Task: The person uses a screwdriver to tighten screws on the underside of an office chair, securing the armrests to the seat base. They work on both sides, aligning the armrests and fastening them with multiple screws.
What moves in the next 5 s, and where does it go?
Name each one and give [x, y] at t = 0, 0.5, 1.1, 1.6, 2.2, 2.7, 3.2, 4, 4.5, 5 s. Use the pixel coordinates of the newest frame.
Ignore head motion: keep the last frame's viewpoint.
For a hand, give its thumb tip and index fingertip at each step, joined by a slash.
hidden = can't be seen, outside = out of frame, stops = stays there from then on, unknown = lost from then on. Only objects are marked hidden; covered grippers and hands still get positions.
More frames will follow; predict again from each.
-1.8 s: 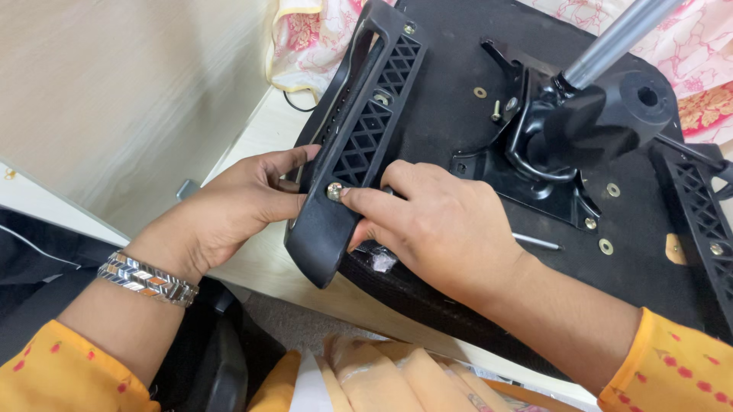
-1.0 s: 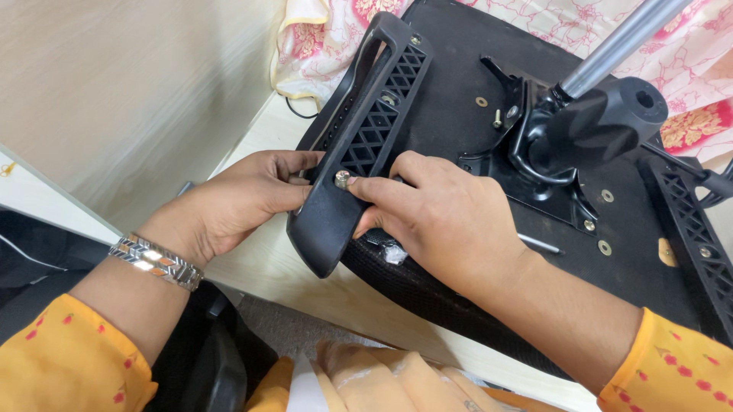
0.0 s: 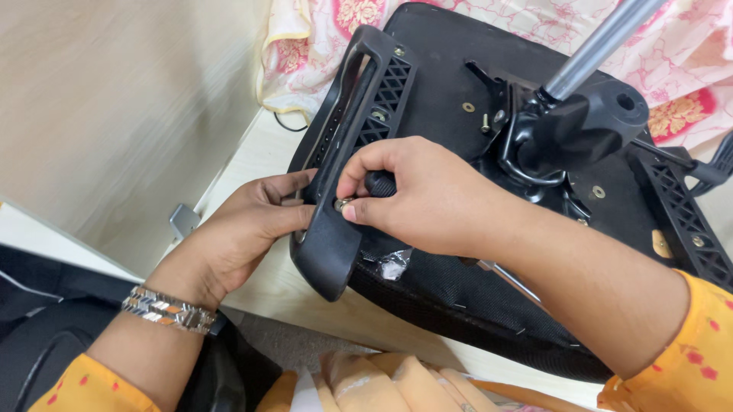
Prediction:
black-handled screwdriver: [449, 237] [441, 219] [377, 168] [442, 237] [444, 239] [438, 278] [441, 267] [449, 258] [451, 248] [446, 253]
metal screw with washer: [342, 206] [346, 198] hidden hidden hidden [348, 191] stops
left hand: [324, 209]/[336, 180] [321, 203]/[333, 172] [323, 199]/[324, 163] [324, 203]/[317, 157] [327, 206]/[315, 159] [324, 201]/[318, 157] [321, 200]/[315, 149] [330, 194]/[314, 155] [330, 190]/[316, 153] [334, 188]/[318, 154]
right hand: [344, 216]/[348, 204] [358, 208]/[367, 204] [344, 200]/[362, 188] [339, 203]/[353, 183] [345, 200]/[358, 190] [354, 190]/[378, 173] [347, 186]/[371, 170] [340, 191]/[381, 186] [345, 193]/[370, 193] [349, 195]/[365, 188]

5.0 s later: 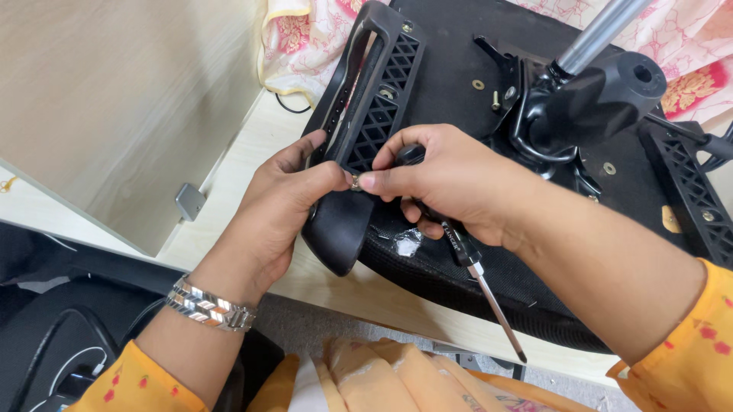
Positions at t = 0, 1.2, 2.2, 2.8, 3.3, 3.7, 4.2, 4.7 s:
black-handled screwdriver: [458, 243] [479, 88] [465, 77] [454, 57] [452, 69] [450, 63] [464, 35] [494, 17]
metal screw with washer: [355, 182] [352, 183] [357, 187] [357, 190] [357, 197] [357, 199] stops
left hand: [343, 175]/[325, 141] [342, 176]/[325, 141] [345, 180]/[325, 146] stops
right hand: [359, 183]/[375, 175] outside outside outside/[519, 9] outside outside outside [529, 1]/outside

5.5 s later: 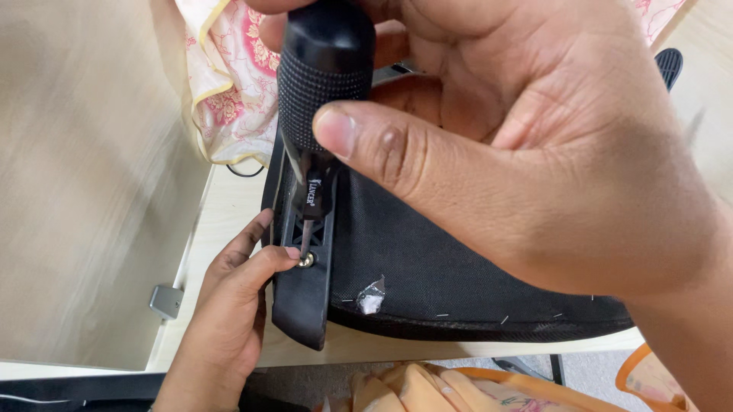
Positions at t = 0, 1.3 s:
black-handled screwdriver: [318, 154] [310, 130]
left hand: [289, 254]/[282, 214] [294, 240]/[279, 204]
right hand: [334, 135]/[287, 16] [290, 141]/[277, 15]

